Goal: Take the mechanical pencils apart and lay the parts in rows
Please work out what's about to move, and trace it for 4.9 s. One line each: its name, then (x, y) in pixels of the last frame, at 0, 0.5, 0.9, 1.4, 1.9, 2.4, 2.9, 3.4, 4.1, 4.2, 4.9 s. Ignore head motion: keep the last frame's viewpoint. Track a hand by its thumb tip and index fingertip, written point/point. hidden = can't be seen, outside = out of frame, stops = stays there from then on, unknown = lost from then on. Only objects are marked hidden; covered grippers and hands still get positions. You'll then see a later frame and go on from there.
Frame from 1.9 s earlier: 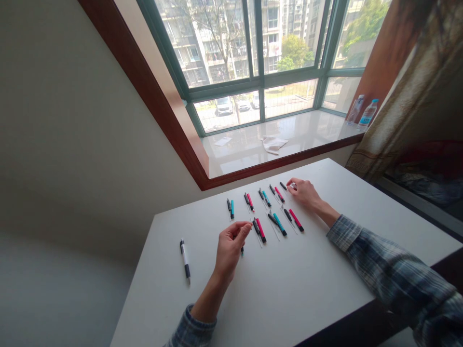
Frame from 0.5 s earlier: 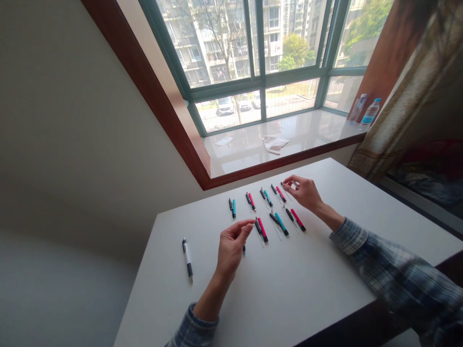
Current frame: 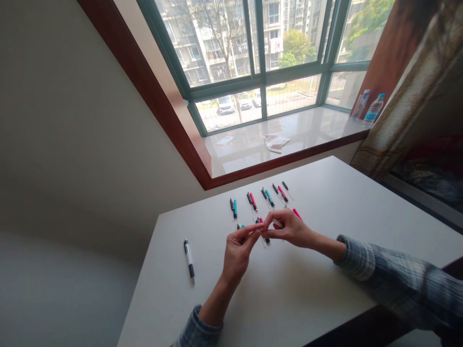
white pencil barrel with black grip: (278, 224) (279, 222) hidden hidden hidden hidden hidden hidden hidden hidden (261, 208)
left hand: (262, 230)/(263, 226) (264, 231)/(264, 226) (252, 224)/(257, 222) (251, 224)/(257, 224) (237, 217)/(255, 216) (244, 219)/(266, 214) (237, 219)/(258, 215) (239, 219)/(259, 217) (240, 220)/(258, 221) (241, 220)/(258, 221) (244, 223)/(243, 214)
right hand: (263, 238)/(266, 233) (264, 235)/(267, 230) (289, 192)/(288, 189) (292, 194)/(292, 192) (278, 195)/(278, 195) (257, 241)/(251, 243) (285, 179)/(281, 178) (286, 178)/(284, 177) (286, 178)/(284, 177) (286, 177)/(284, 175) (263, 210)/(251, 196)

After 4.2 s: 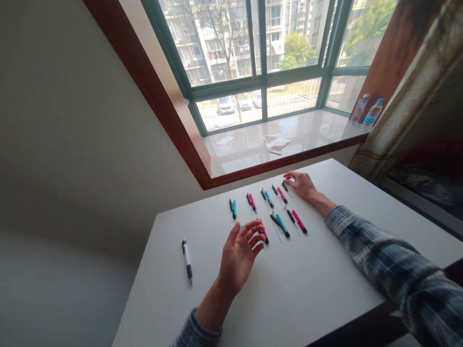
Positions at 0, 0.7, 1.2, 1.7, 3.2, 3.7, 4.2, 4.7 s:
white pencil barrel with black grip: hidden (263, 208) (256, 225) (255, 219) (302, 182) (294, 188) (292, 193) (292, 193)
left hand: (241, 222)/(258, 223) (245, 224)/(244, 215) (250, 226)/(249, 221) (249, 225)/(246, 221) (254, 228)/(250, 227) (255, 229)/(252, 229) (256, 230)/(253, 229) (257, 228)/(255, 228)
right hand: (286, 179)/(284, 177) (264, 212)/(252, 197) (256, 232)/(252, 222) (260, 221)/(258, 218) (301, 182)/(301, 182) (295, 188)/(294, 189) (291, 190)/(289, 191) (272, 202)/(271, 200)

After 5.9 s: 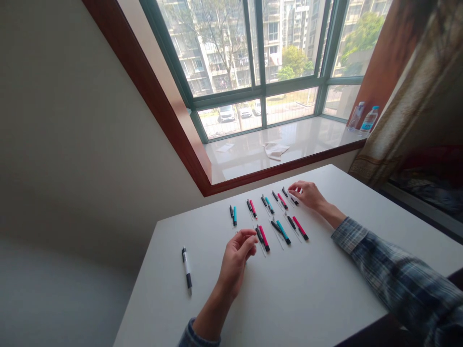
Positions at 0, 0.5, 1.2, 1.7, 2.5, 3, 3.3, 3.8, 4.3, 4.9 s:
white mechanical pencil with black grip: (187, 270) (187, 270) (187, 274) (188, 277) (262, 239) (258, 251) (257, 255) stops
black pencil top with clip: (184, 255) (184, 255) (184, 255) (181, 265) (247, 233) (246, 242) (246, 247) stops
left hand: (257, 235)/(256, 235) (258, 236)/(258, 236) (217, 244)/(226, 239) (192, 288)/(198, 283) (247, 234)/(246, 232) (239, 234)/(250, 235) (237, 238)/(247, 246) (240, 240)/(245, 248) (239, 243)/(241, 242) (239, 247)/(238, 248)
right hand: (290, 191)/(289, 191) (290, 188)/(288, 189) (297, 186)/(303, 193) (298, 185)/(305, 192) (262, 239)/(254, 253) (258, 251)/(253, 270) (258, 255)/(252, 269) (256, 261)/(253, 271) (258, 261)/(254, 267) (257, 266)/(255, 265)

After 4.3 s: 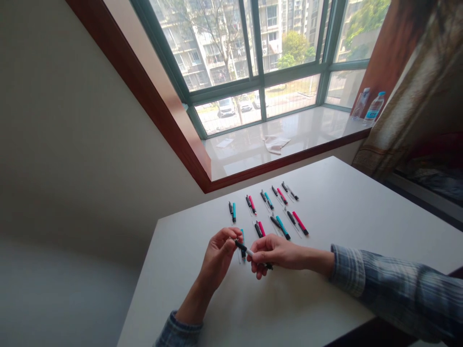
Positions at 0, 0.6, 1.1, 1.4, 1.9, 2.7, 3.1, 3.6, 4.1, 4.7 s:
left hand: (234, 241)/(236, 239) (233, 245)/(233, 245) (235, 244)/(240, 230) (236, 241)/(238, 237) (228, 231)/(228, 227) (238, 235)/(249, 228) (239, 238)/(253, 241) (244, 238)/(254, 243) (246, 245)/(245, 240) (245, 243)/(248, 233)
right hand: (253, 258)/(250, 264) (253, 263)/(252, 261) (253, 262)/(255, 258) (254, 262)/(256, 257) (254, 256)/(258, 254) (255, 247)/(253, 260) (255, 252)/(251, 269) (253, 261)/(252, 266) (254, 247)/(253, 263) (254, 250)/(255, 257)

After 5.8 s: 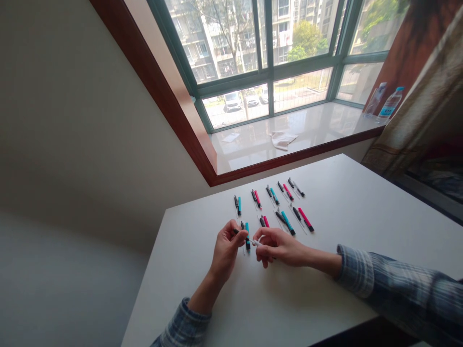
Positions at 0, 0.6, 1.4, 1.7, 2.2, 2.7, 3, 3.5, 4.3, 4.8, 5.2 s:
white mechanical pencil with black grip: (258, 244) (261, 243) (263, 241) (266, 243) (267, 251) (269, 236) (271, 228) (270, 235) (323, 219) (322, 219) (314, 237)
black pencil top with clip: (238, 233) (228, 225) (225, 234) (235, 246) hidden hidden hidden hidden hidden hidden hidden
thin white inner pencil tube: hidden (245, 235) (251, 230) (250, 226) (248, 239) (248, 240) (240, 231) (248, 239) (310, 218) stops
left hand: (247, 230)/(239, 237) (224, 220)/(230, 217) (222, 219)/(222, 234) (235, 223)/(234, 244) (248, 235)/(243, 254) (236, 229)/(234, 250) (220, 221)/(221, 241) (239, 229)/(236, 249) (226, 225)/(223, 246) (241, 234)/(236, 254) (264, 254)/(254, 276)
right hand: (256, 250)/(256, 247) (254, 249)/(254, 251) (259, 237)/(255, 247) (259, 235)/(256, 247) (257, 244)/(256, 258) (254, 244)/(250, 250) (257, 233)/(257, 238) (253, 247)/(255, 245) (312, 218)/(315, 222) (313, 220)/(317, 225) (293, 245)/(298, 243)

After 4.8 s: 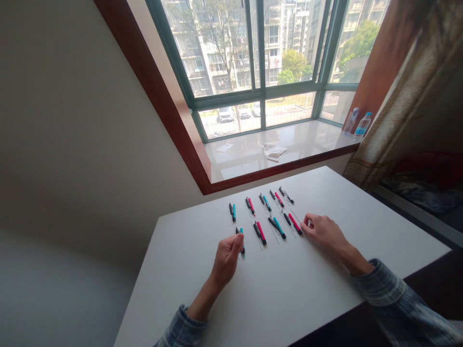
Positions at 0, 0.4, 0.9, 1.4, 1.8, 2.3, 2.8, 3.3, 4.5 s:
white mechanical pencil with black grip: (310, 223) (304, 236) (288, 271) (290, 270) (318, 211) (317, 215) (318, 215) (318, 215) (316, 205)
left hand: (241, 234)/(236, 254) (262, 251)/(253, 273) (275, 277)/(258, 297) (272, 269)/(259, 294) (268, 260)/(259, 287) (259, 250)/(257, 267) (258, 249)/(260, 261) stops
right hand: (303, 223)/(307, 228) (287, 243)/(291, 242) (267, 291)/(268, 280) (273, 285)/(272, 276) (303, 218)/(302, 213) (305, 224)/(302, 218) (306, 220)/(304, 221) (307, 222)/(307, 220) (310, 205)/(308, 201)

